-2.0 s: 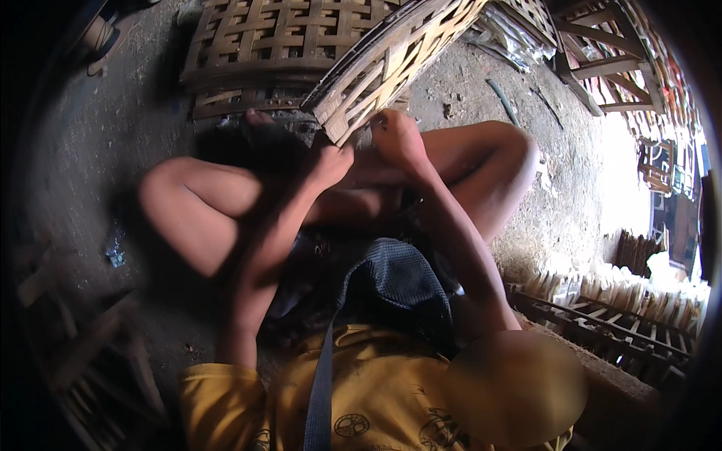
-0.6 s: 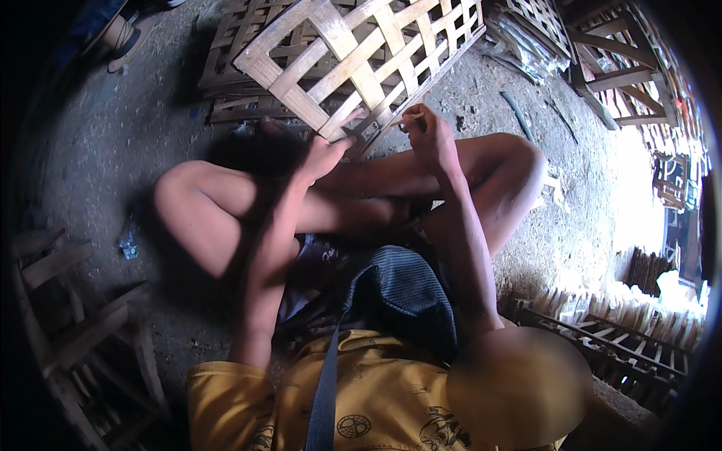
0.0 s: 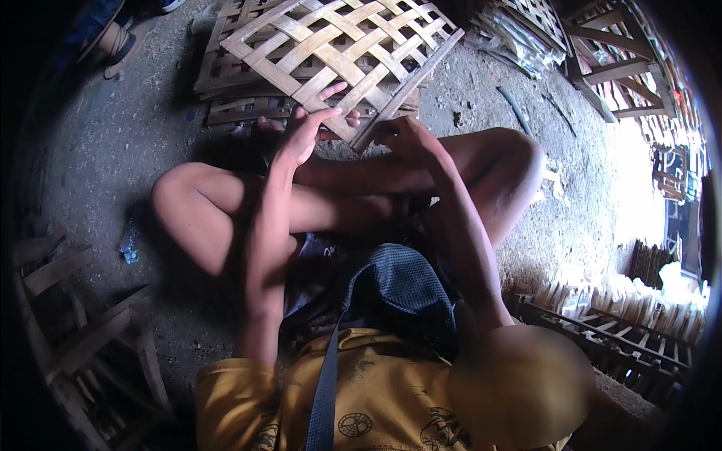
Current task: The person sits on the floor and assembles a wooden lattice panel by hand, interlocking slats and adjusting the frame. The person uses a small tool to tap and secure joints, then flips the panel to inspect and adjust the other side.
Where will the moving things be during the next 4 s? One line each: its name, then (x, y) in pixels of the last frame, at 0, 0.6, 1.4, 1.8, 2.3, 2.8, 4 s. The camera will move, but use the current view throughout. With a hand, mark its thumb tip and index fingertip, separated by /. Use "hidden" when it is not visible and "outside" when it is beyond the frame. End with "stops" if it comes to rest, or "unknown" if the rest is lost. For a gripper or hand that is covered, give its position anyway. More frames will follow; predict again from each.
woven bamboo lattice panel: (347, 59) (348, 57) (352, 49) (345, 56) (350, 52) (354, 50) (364, 46)
left hand: (341, 111)/(346, 88) (344, 109)/(347, 85) (333, 125)/(344, 112) (329, 137)/(332, 138) (336, 138)/(337, 140) (337, 139)/(340, 142) (341, 141)/(345, 145)
right hand: (380, 139)/(377, 137) (407, 130)/(408, 127) (419, 103)/(414, 97) (399, 112)/(397, 107) (419, 107)/(409, 94) (392, 118)/(395, 114) (417, 93)/(422, 92)

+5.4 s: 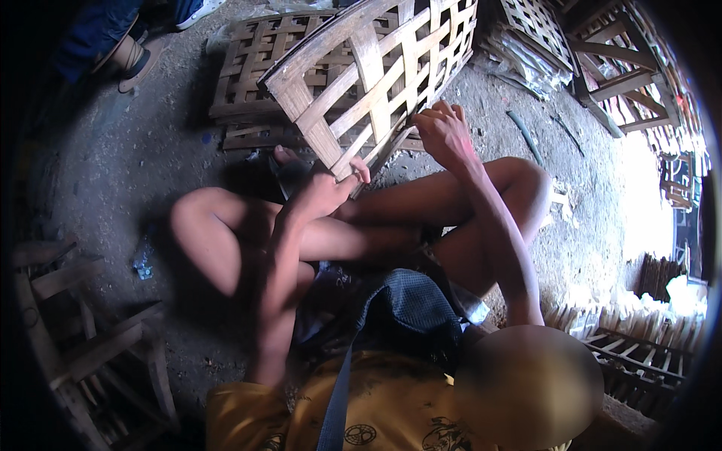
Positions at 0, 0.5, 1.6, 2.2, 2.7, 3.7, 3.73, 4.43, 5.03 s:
woven bamboo lattice panel: (378, 73) (396, 67) (394, 68) (391, 71) (394, 71) (392, 70) (395, 69) (392, 68) (366, 74)
right hand: (421, 125)/(414, 120) (438, 128)/(429, 121) (423, 143)/(409, 136) (411, 146)/(408, 143) (412, 142)/(413, 139) (424, 131)/(424, 129) (429, 128)/(430, 127) (436, 111)/(433, 101) (417, 116)/(416, 108)

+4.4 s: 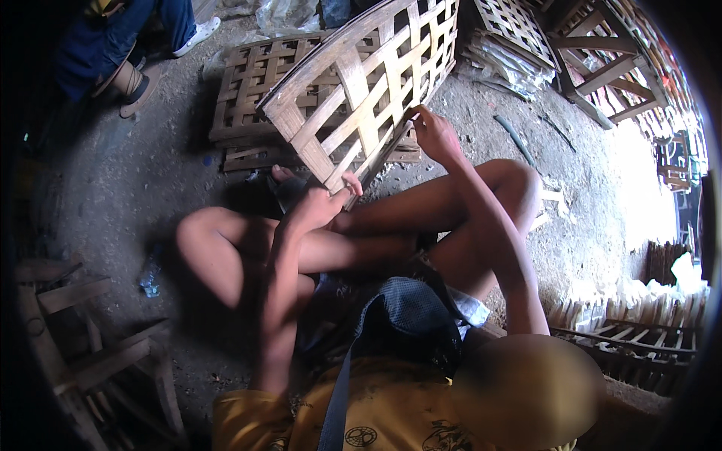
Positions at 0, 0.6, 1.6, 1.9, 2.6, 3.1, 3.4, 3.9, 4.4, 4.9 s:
woven bamboo lattice panel: (367, 88) (344, 96) (348, 97) (347, 95) (444, 171) (440, 159) (433, 151) (422, 159) (410, 157) (413, 154)
left hand: (350, 188)/(355, 192) (338, 194)/(341, 198) (338, 195)/(344, 194) (334, 195)/(338, 196) (347, 209)/(359, 197) (355, 209)/(365, 198) (364, 224)/(374, 189) (315, 172)/(316, 171) (308, 156)/(316, 162) (315, 164)/(310, 160)
right hand: (414, 124)/(411, 115) (396, 131)/(396, 124) (393, 135)/(391, 122) (393, 136)/(391, 122) (441, 139)/(444, 130) (486, 172)/(493, 163) (490, 172)/(497, 164) (483, 170)/(490, 171) (372, 271)/(360, 241) (381, 151)/(374, 146)

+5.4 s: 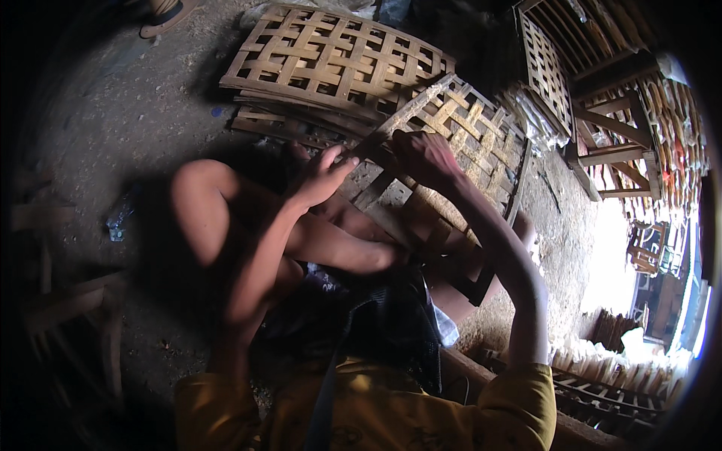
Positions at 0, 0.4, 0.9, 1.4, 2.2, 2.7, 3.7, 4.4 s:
right hand: (413, 152)/(412, 144) (410, 134)/(410, 132) (424, 121)/(427, 118) (408, 132)/(412, 132) (421, 126)/(423, 127) (419, 125)/(423, 125) (439, 111)/(445, 105) (432, 113)/(438, 114)

